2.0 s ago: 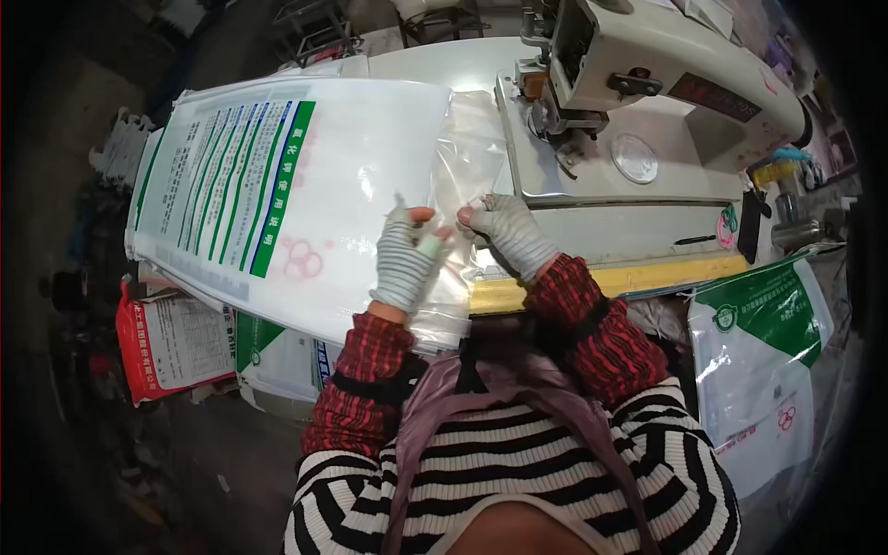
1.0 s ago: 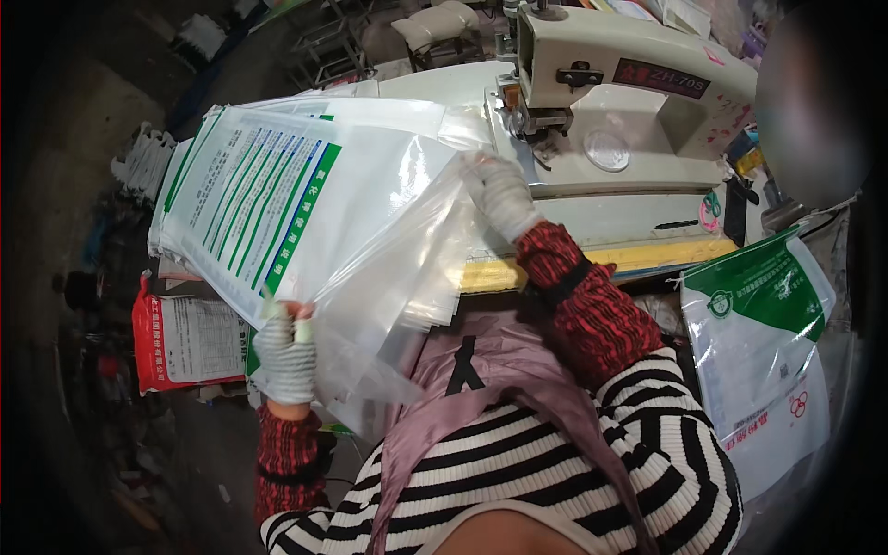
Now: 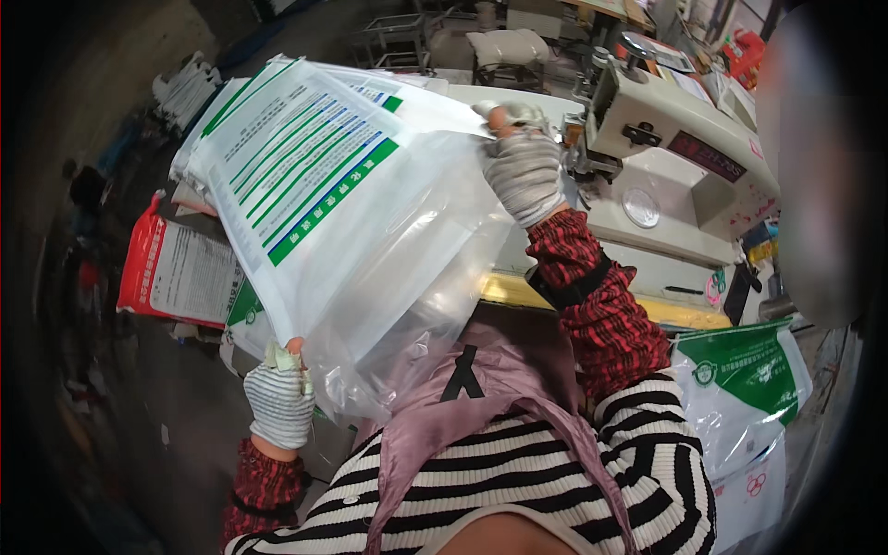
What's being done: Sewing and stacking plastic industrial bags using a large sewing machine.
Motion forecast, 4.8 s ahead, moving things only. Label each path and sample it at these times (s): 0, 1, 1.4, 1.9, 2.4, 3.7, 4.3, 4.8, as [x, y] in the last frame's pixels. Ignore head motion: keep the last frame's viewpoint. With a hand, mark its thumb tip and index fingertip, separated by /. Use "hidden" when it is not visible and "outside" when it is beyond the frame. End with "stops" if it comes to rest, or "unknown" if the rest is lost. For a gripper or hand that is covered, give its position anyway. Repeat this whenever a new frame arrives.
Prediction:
white and green printed plastic bag: [340, 208] [283, 262] [301, 261] [410, 202] [437, 200] [499, 105] [500, 134] [525, 100]
left hand: [292, 354]/[296, 358] [203, 358]/[213, 335] [191, 345]/[191, 333] [399, 48]/[394, 35] [514, 163]/[501, 165] [519, 215]/[517, 217] [559, 297]/[554, 293] [548, 230]/[542, 220]
right hand: [494, 134]/[495, 130] [474, 276]/[466, 279] [474, 301]/[465, 298] [486, 328]/[480, 331] [576, 391]/[593, 344] [555, 220]/[561, 203] [553, 223]/[562, 215] [542, 223]/[543, 221]

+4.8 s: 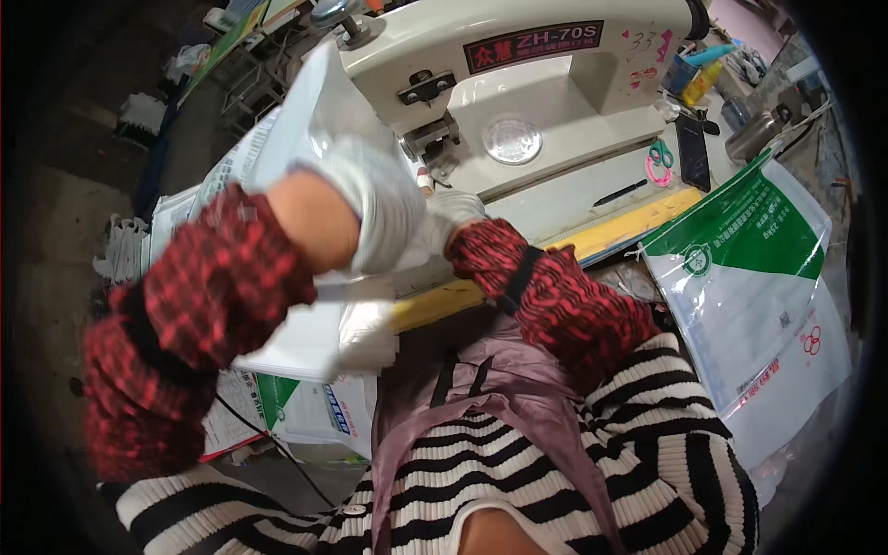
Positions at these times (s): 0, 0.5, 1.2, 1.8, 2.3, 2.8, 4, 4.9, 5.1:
white and green printed plastic bag: [305, 139] [299, 192] [280, 248] [274, 256] [279, 250] [296, 233] [233, 190] [254, 280] [254, 297]
left hand: [382, 265]/[375, 254] [430, 301]/[434, 293] [375, 212]/[375, 195] [404, 277]/[408, 239] [433, 261]/[423, 261] [464, 329]/[458, 317] [264, 270]/[275, 270] [275, 357]/[290, 341] [281, 369]/[280, 362]
right hand: [419, 217]/[424, 211] [440, 258]/[436, 226] [430, 280]/[429, 254] [431, 307]/[436, 296] [445, 274]/[438, 267] [433, 261]/[449, 247] [321, 184]/[314, 170] [371, 374]/[396, 358] [357, 432]/[348, 427]

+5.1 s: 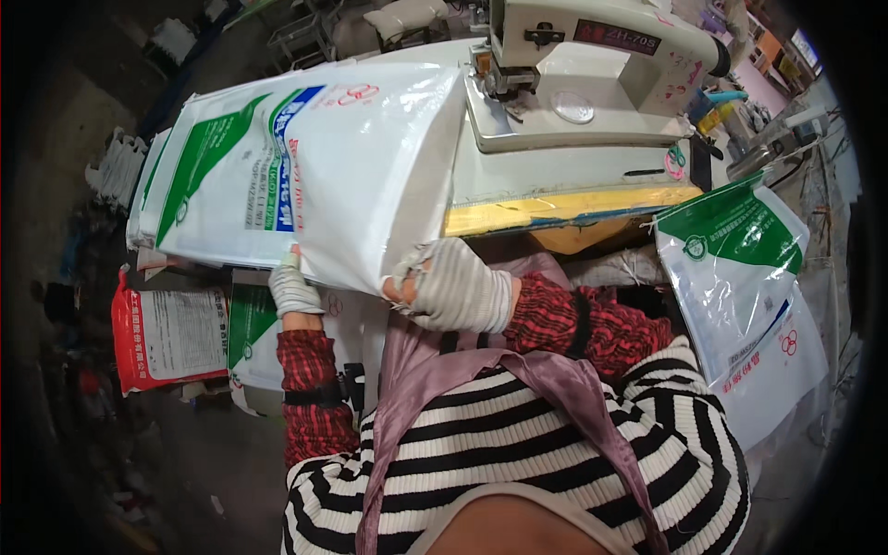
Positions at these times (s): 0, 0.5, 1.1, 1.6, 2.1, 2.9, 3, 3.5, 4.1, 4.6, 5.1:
white and green printed plastic bag: [305, 166] [309, 171] [309, 185] [308, 195] [316, 213] [314, 337] [320, 331] stops
left hand: [298, 253]/[295, 249] [330, 273]/[359, 266] [357, 298]/[365, 295] [328, 341]/[331, 337] [328, 341]/[343, 335] [361, 427]/[363, 431] [358, 408]/[361, 410] [368, 395]/[356, 405] [315, 258]/[311, 248] [430, 175]/[423, 176] [388, 155]/[382, 160]
right hand: [409, 301]/[403, 290] [382, 307]/[372, 295] [407, 221]/[399, 207] [483, 112]/[473, 115] [452, 177]/[469, 165] [392, 292]/[388, 287] [420, 291]/[412, 280] [402, 298]/[403, 291] [477, 174]/[475, 172] [466, 166]/[466, 172] [441, 157]/[445, 171]

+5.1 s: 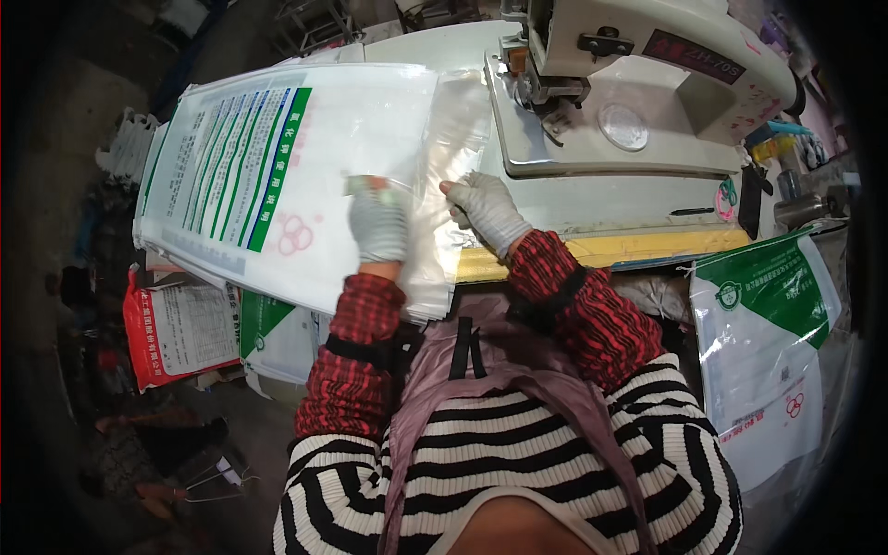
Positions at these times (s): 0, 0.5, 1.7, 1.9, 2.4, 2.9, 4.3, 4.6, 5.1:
white and green printed plastic bag: [305, 180] [302, 190] [299, 236] [288, 260] [297, 251] [269, 268] [373, 163] [377, 97] [374, 143]
left hand: [382, 181]/[375, 185] [345, 236]/[332, 243] [302, 399]/[297, 384] [267, 430]/[250, 415] [300, 387]/[287, 377] [206, 434]/[193, 411] [473, 116]/[469, 111] [362, 145]/[363, 146] [547, 274]/[538, 248]
right hand: [444, 187]/[449, 200] [393, 310]/[375, 298] [413, 127]/[411, 112] [384, 189]/[375, 189] [469, 269]/[461, 272] [438, 267]/[434, 269] [591, 325]/[591, 274] [529, 187]/[525, 155] [520, 192]/[526, 143]

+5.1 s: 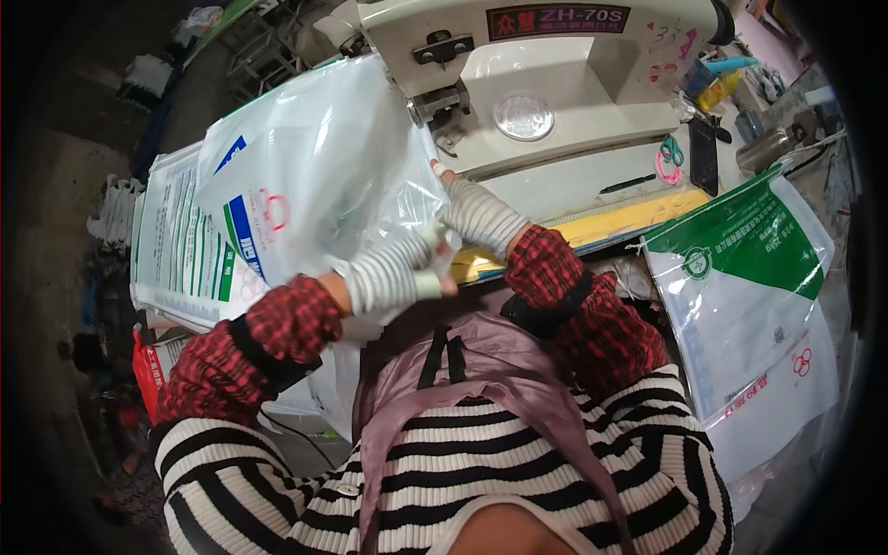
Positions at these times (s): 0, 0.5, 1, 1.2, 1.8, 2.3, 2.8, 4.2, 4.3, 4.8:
white and green printed plastic bag: [312, 187] [308, 188] [327, 157] [310, 181] [297, 180] [300, 202] [295, 184] [310, 190] [313, 183] [283, 155]
left hand: [454, 285]/[447, 262] [453, 339]/[443, 324] [423, 292]/[414, 290] [470, 324]/[466, 316] [451, 320]/[443, 311] [469, 322]/[465, 315] [464, 318]/[459, 311] [474, 298]/[450, 262] [463, 316]/[448, 294] [423, 173]/[425, 172]
right hand: [434, 210]/[437, 161] [460, 226]/[422, 197] [437, 188]/[443, 160] [437, 212]/[453, 193] [443, 221]/[450, 197] [448, 223]/[449, 179] [447, 191]/[444, 148] [439, 236]/[446, 241] [446, 240]/[455, 230] [445, 199]/[453, 221]

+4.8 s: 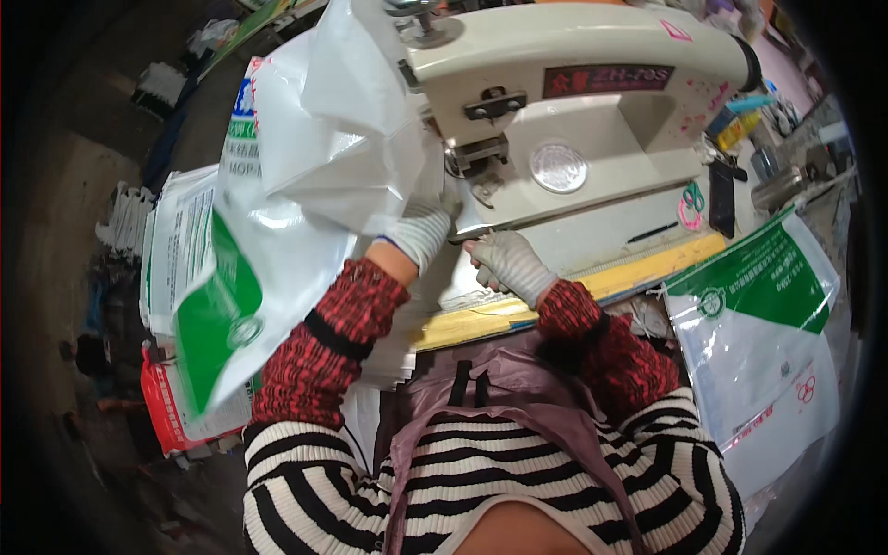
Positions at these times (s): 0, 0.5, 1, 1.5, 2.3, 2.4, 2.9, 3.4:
white and green printed plastic bag: [298, 194] [238, 204] [247, 234] [238, 307] [266, 319] [275, 305] [260, 333] [258, 346]
left hand: [444, 215]/[446, 214] [455, 296]/[447, 286] [176, 301]/[181, 307] [277, 361]/[277, 345] [320, 409]/[338, 394] [349, 428]/[340, 409] [317, 437]/[337, 423] [336, 431]/[347, 428]
right hand: [469, 246]/[476, 266] [386, 226]/[387, 219] [382, 320]/[385, 324] [357, 411]/[342, 406] [378, 367]/[378, 359] [381, 335]/[373, 322] [392, 240]/[396, 223] [418, 271]/[430, 253]

